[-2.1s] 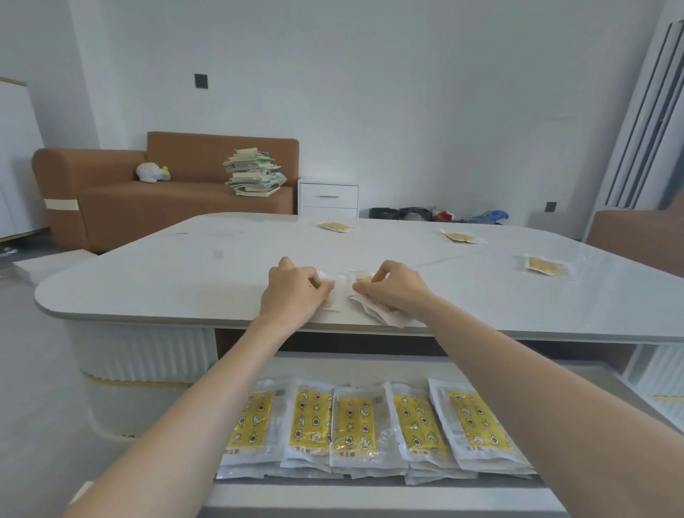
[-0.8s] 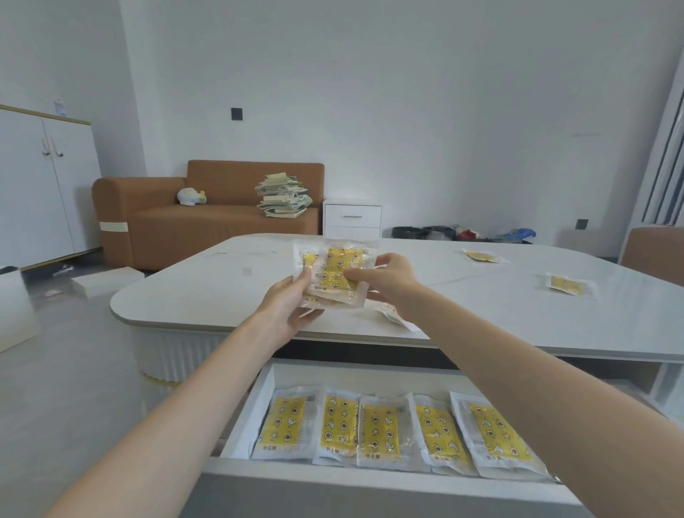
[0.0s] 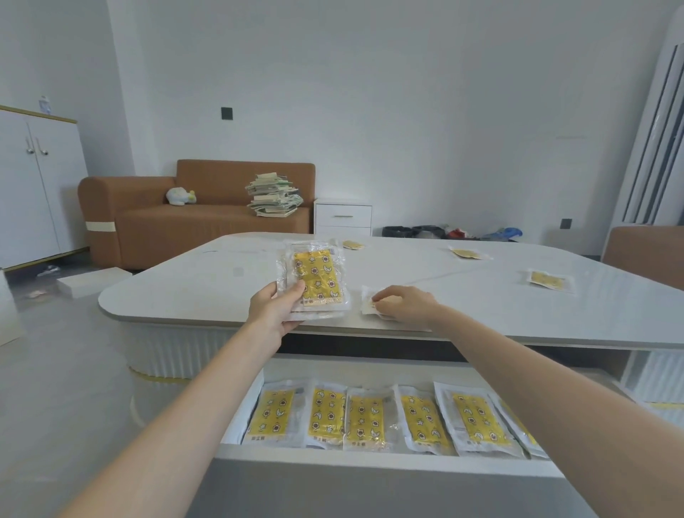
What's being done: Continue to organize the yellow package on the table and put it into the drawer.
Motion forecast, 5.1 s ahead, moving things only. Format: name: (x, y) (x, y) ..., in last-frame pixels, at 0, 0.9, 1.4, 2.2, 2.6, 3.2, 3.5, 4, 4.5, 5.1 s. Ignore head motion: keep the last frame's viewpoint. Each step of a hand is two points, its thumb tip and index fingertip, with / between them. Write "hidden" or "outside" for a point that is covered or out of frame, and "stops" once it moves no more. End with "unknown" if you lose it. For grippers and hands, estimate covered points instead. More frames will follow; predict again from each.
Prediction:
yellow packet in clear wrapper: (303, 286) (293, 293) (279, 354) (299, 389) (312, 386) (287, 396) (283, 410) (287, 410) (289, 413) (279, 414)
yellow packet in clear wrapper: (317, 277) (307, 282) (299, 341) (318, 382) (331, 384) (344, 394) (344, 407) (337, 410) (332, 411) (330, 409)
yellow packet in clear wrapper: (383, 303) (382, 265) (359, 355) (373, 411) (371, 411) (374, 425) stops
left hand: (306, 283)/(302, 282) (292, 290)/(288, 286) (280, 349)/(284, 352) (305, 386)/(306, 383) (321, 384)/(323, 384) (288, 392)/(285, 393) (269, 396)/(265, 352) (277, 446)/(306, 384) (282, 447)/(307, 383) (305, 416)/(308, 370)
right hand: (376, 302)/(369, 304) (383, 278)/(389, 270) (362, 356)/(354, 350) (389, 416)/(387, 413) (377, 387)/(379, 388) (359, 395)/(362, 394) (360, 404)/(364, 406) (347, 406)/(362, 405) (335, 435)/(326, 397) (343, 406)/(337, 401)

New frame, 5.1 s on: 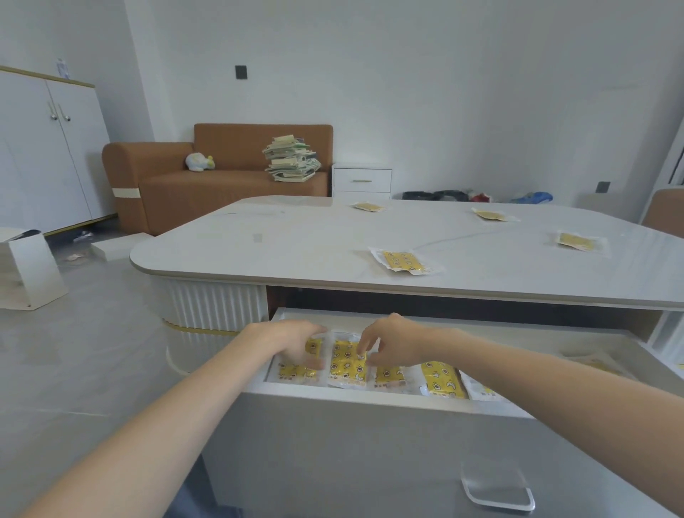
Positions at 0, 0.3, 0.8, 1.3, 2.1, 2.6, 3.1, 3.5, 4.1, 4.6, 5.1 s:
yellow packet in clear wrapper: (402, 261) (402, 261) (402, 261) (450, 255) (466, 253) (419, 265) (374, 272) (373, 266) (388, 287) (419, 359) (434, 361)
yellow packet in clear wrapper: (576, 242) (576, 242) (576, 242) (576, 242) (569, 239) (490, 249) (447, 260) (448, 265) (444, 272) (492, 349) (512, 361)
left hand: (325, 364)/(327, 323) (334, 328)/(341, 310) (421, 269)/(420, 250) (462, 257)/(463, 264) (486, 249)/(473, 247) (439, 261)/(429, 259) (396, 277)/(367, 255) (389, 279)/(365, 260) (388, 279)/(384, 280) (415, 354)/(417, 357) (433, 353)/(418, 337)
right hand: (361, 356)/(355, 352) (401, 313)/(393, 320) (516, 249)/(506, 241) (551, 247)/(551, 239) (544, 245)/(552, 245) (492, 251)/(482, 260) (436, 261)/(478, 248) (427, 270)/(467, 261) (439, 276)/(445, 270) (499, 357)/(493, 354) (518, 361)/(516, 361)

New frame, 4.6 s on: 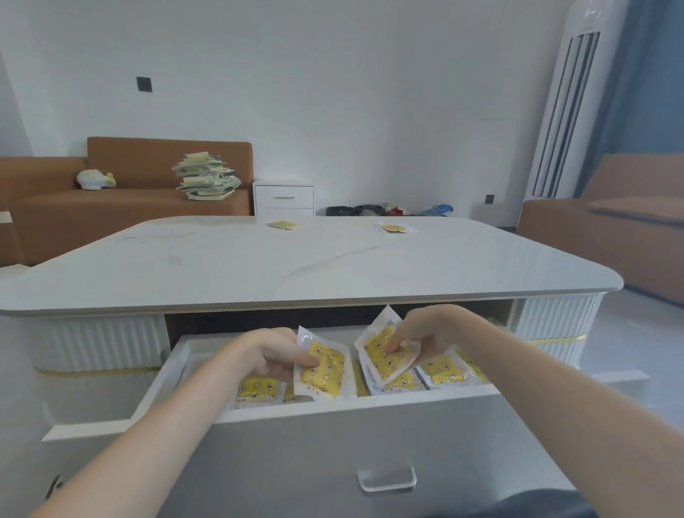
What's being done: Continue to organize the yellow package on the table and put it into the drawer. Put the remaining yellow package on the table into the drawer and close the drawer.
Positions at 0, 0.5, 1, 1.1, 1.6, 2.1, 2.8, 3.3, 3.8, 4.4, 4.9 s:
yellow packet in clear wrapper: (324, 368) (342, 367) (342, 375) (343, 375) (340, 375) (340, 375) (340, 375) (340, 375) (340, 375) (340, 375) hidden
yellow packet in clear wrapper: (386, 349) (406, 357) (392, 369) (393, 369) (389, 371) (389, 371) (389, 371) (389, 371) (389, 371) (389, 371) hidden
left hand: (318, 364)/(321, 366) (339, 361)/(327, 348) (351, 373)/(349, 354) (355, 382)/(353, 352) (348, 373)/(347, 346) (270, 298)/(277, 285) (193, 307)/(202, 279) (195, 303)/(187, 292) (111, 142)/(131, 145) outside outside
right hand: (389, 356)/(387, 354) (409, 356)/(409, 356) (398, 369)/(408, 339) (387, 373)/(385, 340) (376, 360)/(367, 348) (346, 288)/(338, 286) (209, 242)/(202, 239) (194, 235)/(188, 234) (185, 153)/(181, 158) outside (45, 29)/(56, 43)

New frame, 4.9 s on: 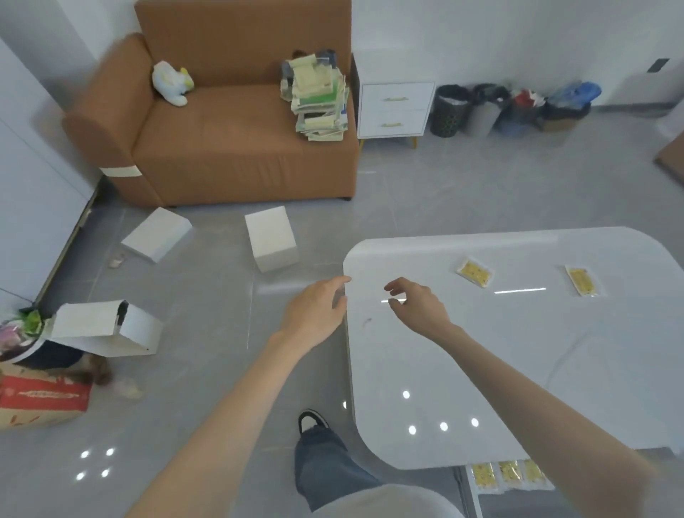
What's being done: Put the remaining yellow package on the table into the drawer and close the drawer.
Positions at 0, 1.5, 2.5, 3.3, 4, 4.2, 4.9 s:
yellow packet in clear wrapper: (476, 272) (476, 272) (477, 271) (466, 284) (514, 297) (521, 295) (494, 249)
yellow packet in clear wrapper: (582, 281) (582, 281) (582, 281) (582, 281) (566, 295) (570, 289) (563, 246)
left hand: (343, 291)/(351, 272) (480, 131)/(492, 139) (556, 214)/(573, 228) (569, 258)/(590, 269) (575, 281)/(586, 281) (582, 276)/(591, 273) (583, 218)/(590, 226)
right hand: (393, 297)/(387, 285) (463, 190)/(470, 196) (498, 239)/(493, 256) (493, 268)/(485, 274) (543, 280)/(541, 279) (552, 276)/(548, 275) (530, 215)/(527, 218)

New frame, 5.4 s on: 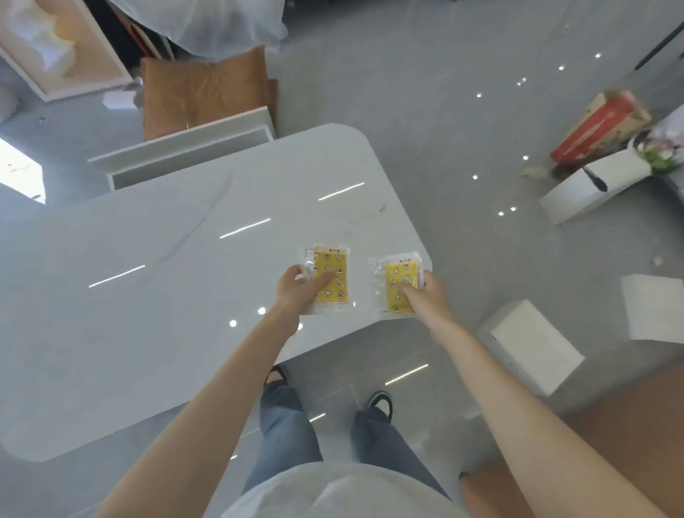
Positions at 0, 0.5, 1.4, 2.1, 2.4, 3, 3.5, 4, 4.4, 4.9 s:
yellow packet in clear wrapper: (399, 285) (495, 203) (518, 34) outside outside outside outside (201, 76) (220, 128) (212, 174)
yellow packet in clear wrapper: (328, 277) (411, 200) (459, 68) outside outside outside (213, 29) (240, 100) (246, 140) (244, 164)
left hand: (334, 270)/(320, 272) (429, 184)/(409, 190) (472, 48)/(463, 54) outside outside outside (209, 20)/(212, 24) (235, 91)/(241, 102) (242, 140)/(243, 138) (242, 166)/(248, 165)
right hand: (400, 282)/(403, 282) (496, 204)/(492, 199) (517, 35)/(508, 35) outside outside outside outside (195, 71)/(193, 82) (214, 130)/(214, 128) (209, 169)/(199, 179)

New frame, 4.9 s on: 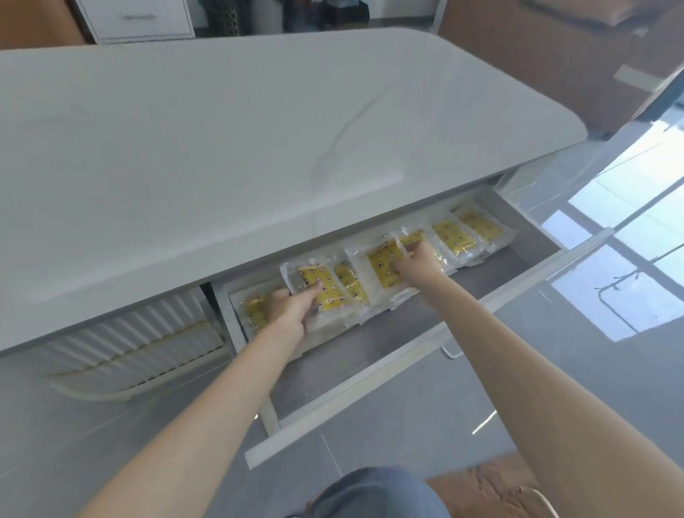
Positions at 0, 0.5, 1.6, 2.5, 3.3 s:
yellow packet in clear wrapper: (385, 264) (412, 247) (434, 259) hidden hidden
yellow packet in clear wrapper: (320, 288) (342, 283) (364, 293) hidden hidden
white coffee table drawer: (390, 304) (390, 304) (401, 293) (386, 248) (368, 251)
left hand: (325, 282)/(310, 289) (335, 292)/(312, 269) (413, 338)/(395, 330) (348, 283)/(306, 199) (305, 258)/(305, 218)
right hand: (393, 263)/(405, 250) (396, 262)/(402, 231) (448, 284)/(443, 278) (372, 272)/(394, 194) (369, 243)/(379, 202)

